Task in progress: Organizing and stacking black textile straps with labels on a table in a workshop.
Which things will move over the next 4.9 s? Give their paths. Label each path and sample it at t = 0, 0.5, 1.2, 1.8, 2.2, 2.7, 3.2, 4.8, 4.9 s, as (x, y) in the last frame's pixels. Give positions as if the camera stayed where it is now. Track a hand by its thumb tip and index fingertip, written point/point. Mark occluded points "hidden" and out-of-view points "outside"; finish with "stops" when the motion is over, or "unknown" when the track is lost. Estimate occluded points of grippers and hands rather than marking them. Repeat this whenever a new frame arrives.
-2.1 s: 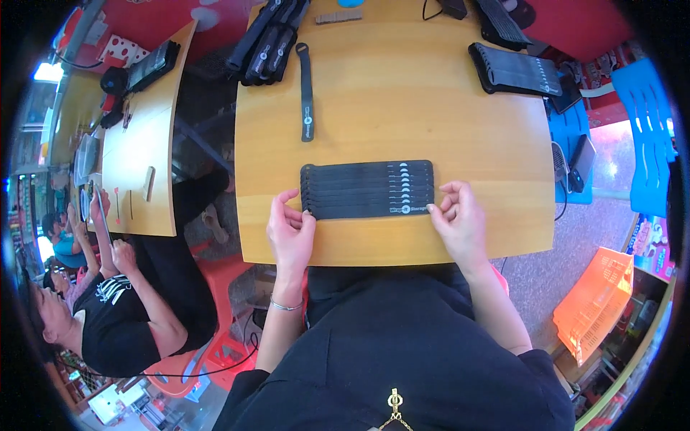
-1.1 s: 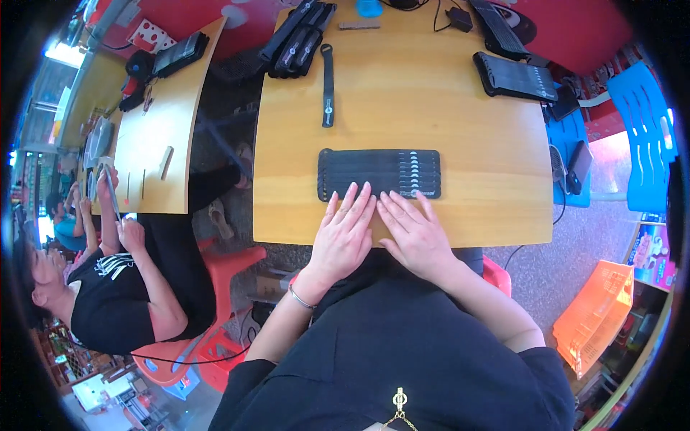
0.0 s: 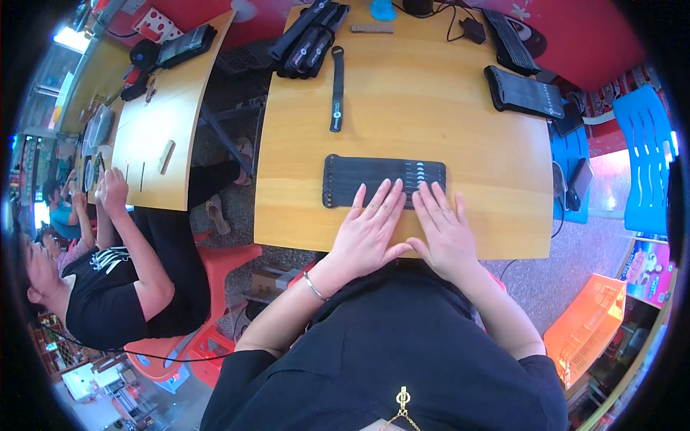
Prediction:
single black strap with white logo: (337, 88) (337, 88) (424, 123) (392, 255) (380, 245) (385, 218) (385, 213) stops
left hand: (415, 243)/(403, 190) (377, 175)/(356, 134) (415, 180)/(409, 173) (389, 268)/(394, 238) (337, 235)/(343, 225) (333, 211)/(333, 204) (328, 206)/(329, 199) (327, 204)/(317, 189) (327, 204)/(317, 189)
right hand: (413, 238)/(421, 193) (410, 234)/(419, 185) (433, 194)/(426, 168) (418, 254)/(413, 253) (435, 250)/(434, 247) (444, 226)/(446, 217) (450, 217)/(450, 208) stops

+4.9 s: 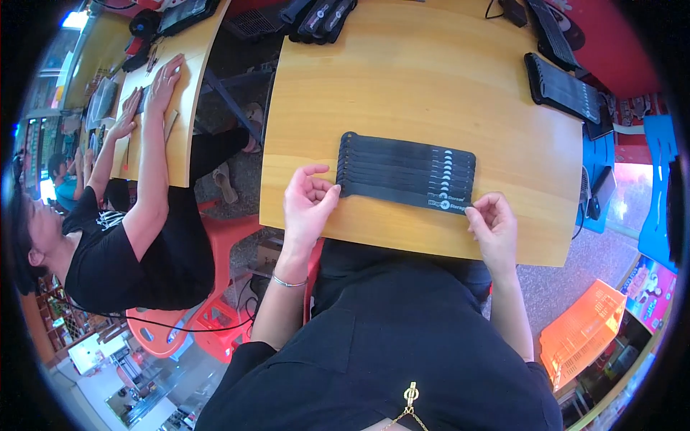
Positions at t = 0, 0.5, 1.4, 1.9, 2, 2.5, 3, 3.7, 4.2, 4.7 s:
left hand: (340, 185)/(330, 167) (341, 185)/(333, 167) (340, 187)/(337, 174) (340, 190)/(351, 184) stops

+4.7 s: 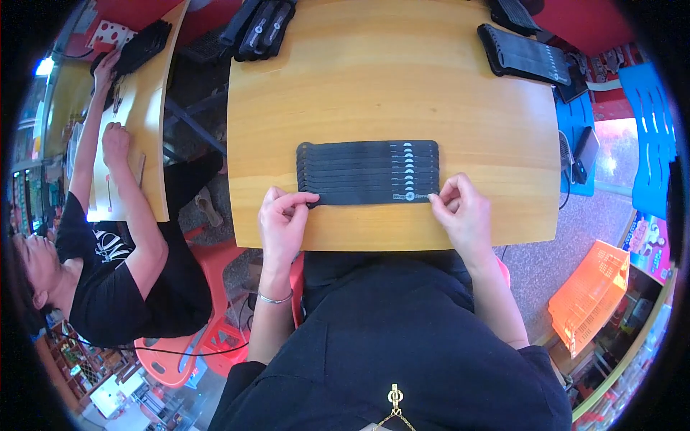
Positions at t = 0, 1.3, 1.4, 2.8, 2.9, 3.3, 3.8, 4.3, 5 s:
left hand: (306, 204)/(315, 195) (305, 200)/(311, 195) (307, 201)/(308, 193) (423, 251)/(414, 194) (425, 251)/(415, 194) (429, 252)/(418, 195) (407, 252)/(386, 194) unknown
right hand: (437, 195)/(450, 194) (438, 194)/(451, 189) (438, 194)/(450, 188) (435, 191)/(448, 182) (439, 189)/(449, 183) (437, 210)/(437, 198) (424, 223)/(425, 198) (427, 225)/(423, 198) (414, 210)/(407, 195)

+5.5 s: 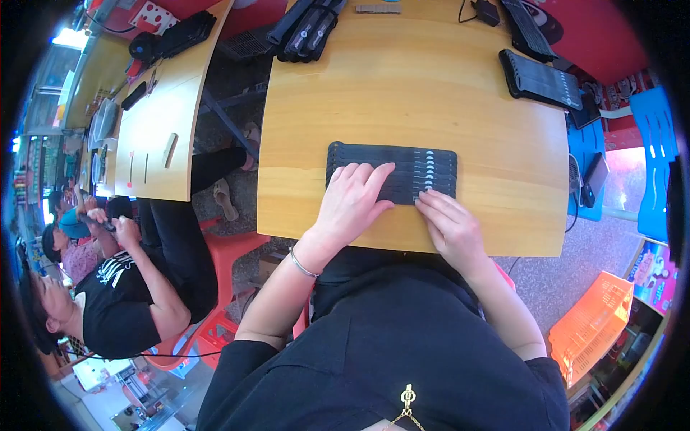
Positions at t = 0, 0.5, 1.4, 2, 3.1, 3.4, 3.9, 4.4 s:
left hand: (390, 200)/(394, 163) (369, 199)/(379, 152) (357, 197)/(345, 140) (345, 191)/(338, 186) (391, 248)/(380, 190) (387, 247)/(357, 179) (398, 235)/(380, 174) (386, 266)/(382, 226)
right hand: (432, 216)/(424, 200) (433, 216)/(424, 202) (433, 215)/(423, 201) (434, 214)/(424, 202) (415, 255)/(424, 200) (438, 248)/(451, 195) (435, 235)/(444, 187) (457, 197)/(467, 158)

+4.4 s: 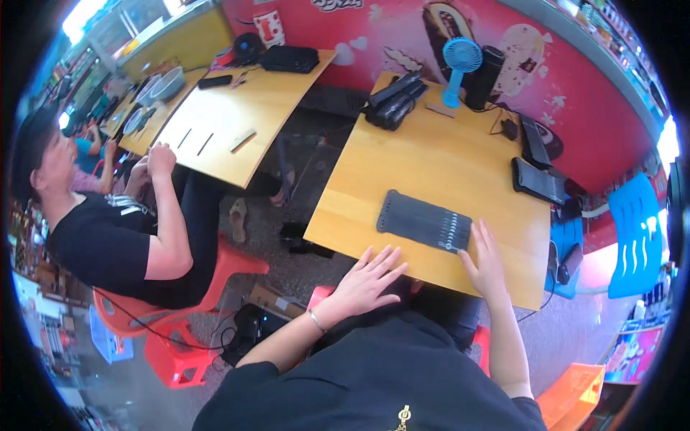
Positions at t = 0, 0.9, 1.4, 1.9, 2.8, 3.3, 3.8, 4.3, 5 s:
small brown cardboard strip: (440, 110) (444, 150) (426, 180) (366, 209) (372, 211) (373, 210) (373, 211) (368, 205) (360, 198)
left hand: (401, 295)/(408, 261) (393, 299)/(406, 271) (391, 283)/(394, 261) (358, 226)/(363, 209) (368, 227)/(376, 209) stops
right hand: (466, 251)/(478, 224) (449, 158)/(452, 147) (431, 186)/(430, 174) (414, 215)/(411, 201) (385, 231)/(389, 220) stops

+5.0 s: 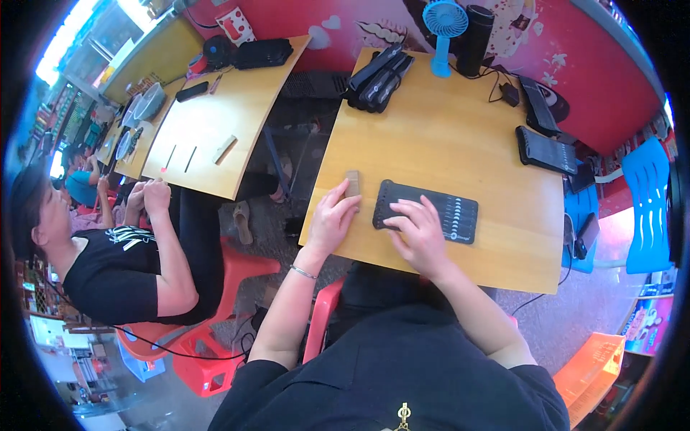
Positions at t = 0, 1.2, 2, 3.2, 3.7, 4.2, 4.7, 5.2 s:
single black strap with white logo: (450, 236) (450, 236) (421, 227) (418, 249) (416, 258) (414, 243) (418, 175) (417, 173)
sheet of overlapping black straps: (426, 211) (429, 205) (429, 207) (418, 222) (417, 234) (415, 218) (419, 160) (418, 159)
right hand: (397, 230)/(396, 221) (471, 191)/(482, 193) (470, 194)/(478, 196) (484, 186)/(475, 193) (475, 210)/(473, 219) (470, 193)/(459, 208) (468, 148)/(479, 148) (482, 161)/(482, 162)

